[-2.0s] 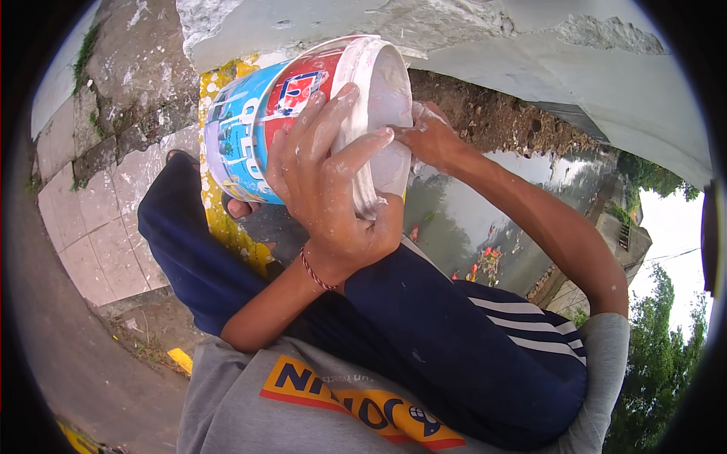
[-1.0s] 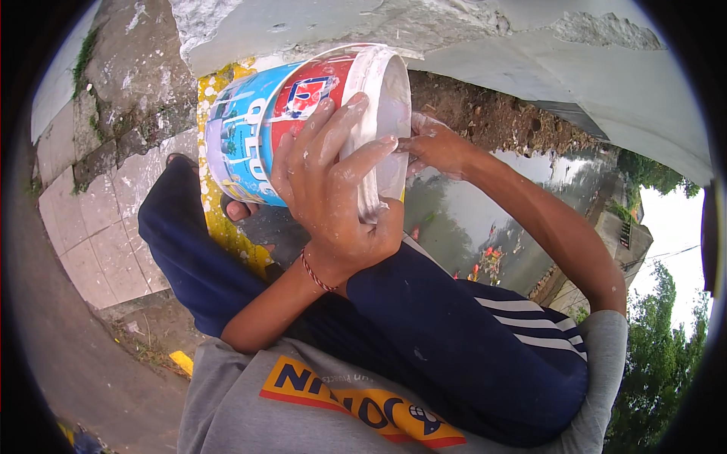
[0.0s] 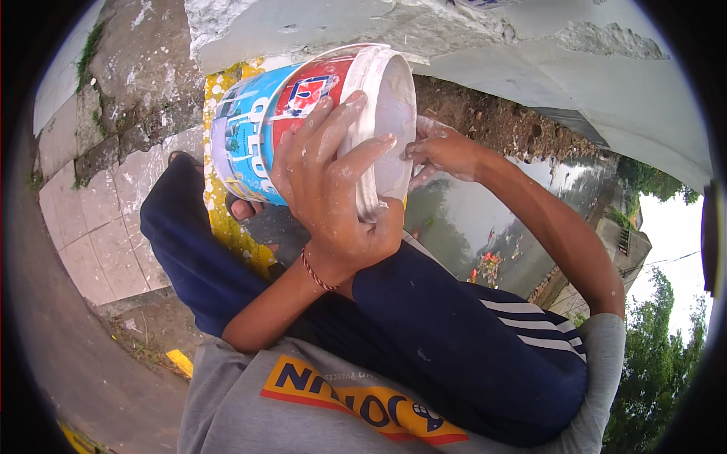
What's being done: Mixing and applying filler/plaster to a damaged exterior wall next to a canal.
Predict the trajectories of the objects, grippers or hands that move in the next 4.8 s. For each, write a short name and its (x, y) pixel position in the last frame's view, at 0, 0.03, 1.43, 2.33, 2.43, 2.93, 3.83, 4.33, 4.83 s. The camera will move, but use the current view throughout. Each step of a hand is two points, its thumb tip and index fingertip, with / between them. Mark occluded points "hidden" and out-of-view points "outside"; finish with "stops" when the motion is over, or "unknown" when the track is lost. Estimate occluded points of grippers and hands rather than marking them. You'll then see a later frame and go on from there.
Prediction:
left hand: (374, 182)/(387, 137) (374, 183)/(388, 137) (362, 183)/(372, 131) (369, 170)/(366, 117) (371, 168)/(369, 116) (364, 177)/(366, 130) (329, 172)/(335, 118) (343, 177)/(348, 123) unknown
right hand: (400, 147)/(388, 131) (402, 148)/(390, 130) (405, 154)/(386, 141) (400, 155)/(393, 135) (399, 152)/(394, 132) (385, 137)/(389, 116) (401, 106)/(395, 93) (405, 105)/(412, 106) (402, 106)/(413, 107)

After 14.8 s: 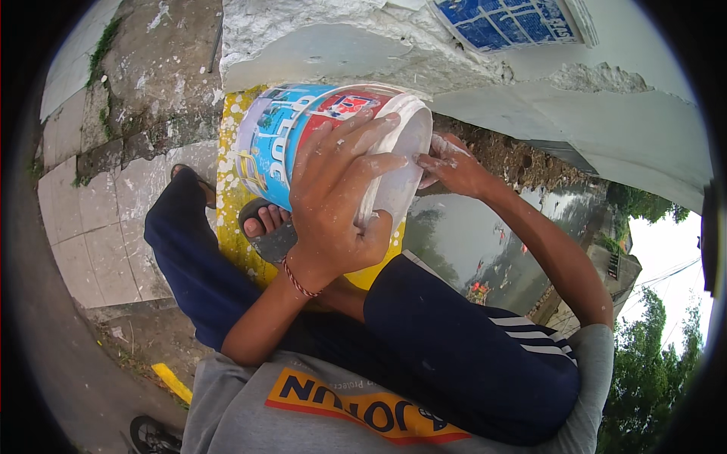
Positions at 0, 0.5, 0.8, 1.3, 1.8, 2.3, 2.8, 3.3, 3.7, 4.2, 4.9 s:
light blue and red plastic paint bucket: (335, 151) (334, 151) (334, 150) (332, 148) (325, 146) stops
left hand: (372, 199)/(396, 162) (365, 205)/(394, 162) (366, 205)/(394, 163) (372, 203)/(395, 166) (346, 189)/(364, 142) (342, 189)/(359, 142) (340, 187)/(357, 140) (340, 188)/(359, 141) (337, 194)/(361, 145) (331, 185)/(345, 136) (341, 196)/(365, 148)
right hand: (414, 157)/(406, 148) (401, 149)/(408, 140) (396, 146)/(404, 137) (393, 139)/(401, 133) (410, 125)/(404, 111) (406, 120)/(404, 114) (407, 121)/(403, 112) (407, 123)/(401, 112) (403, 126)/(399, 110) (406, 119)/(409, 119) (408, 120)/(407, 116)

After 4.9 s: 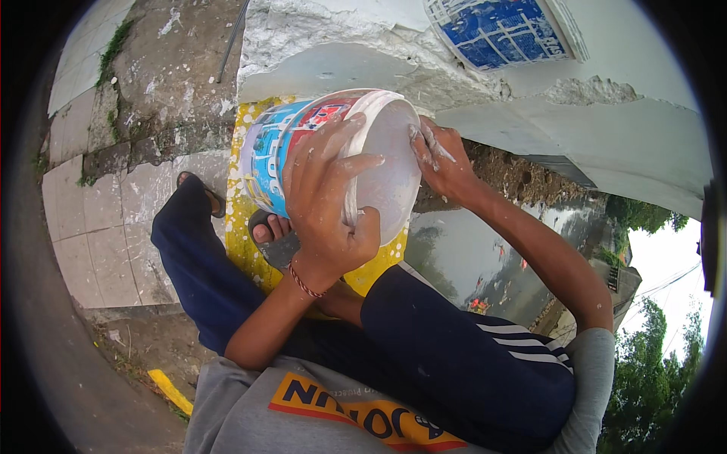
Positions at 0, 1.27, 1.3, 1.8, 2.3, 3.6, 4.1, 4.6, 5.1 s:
left hand: (349, 204)/(372, 160) (335, 192)/(351, 145) (334, 192)/(350, 144) (330, 189)/(345, 142) (329, 189)/(346, 141) (333, 192)/(349, 145) (333, 193)/(350, 146) (334, 192)/(349, 146) (318, 183)/(331, 135)
right hand: (410, 136)/(409, 132) (395, 112)/(397, 104) (395, 112)/(397, 103) (391, 110)/(395, 103) (387, 109)/(391, 101) (391, 117)/(391, 99) (383, 118)/(389, 100) (377, 111)/(385, 96) (376, 105)/(382, 94)

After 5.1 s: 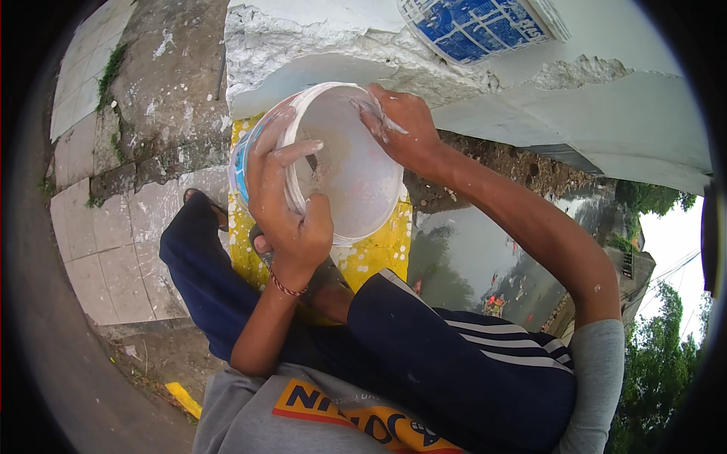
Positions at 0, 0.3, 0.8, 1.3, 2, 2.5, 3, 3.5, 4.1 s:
light blue and red plastic paint bucket: (317, 161) (320, 160) (321, 170) (332, 164) (337, 181) (335, 182) (333, 187) (332, 190) (334, 174)
left hand: (306, 193)/(314, 146) (298, 191)/(306, 140) (312, 155)/(350, 104) (353, 107)/(378, 84) (387, 115)/(401, 113) (399, 123)/(409, 134) (400, 131)/(407, 142) (402, 137)/(404, 146) (391, 135)/(395, 144)
right hand: (362, 110)/(368, 98) (354, 107)/(360, 93) (376, 150)/(380, 134) (385, 157)/(388, 154) (384, 169)/(389, 170) (386, 167)/(390, 159) (387, 174)/(393, 163) (383, 175)/(388, 170) (375, 169)/(379, 165)

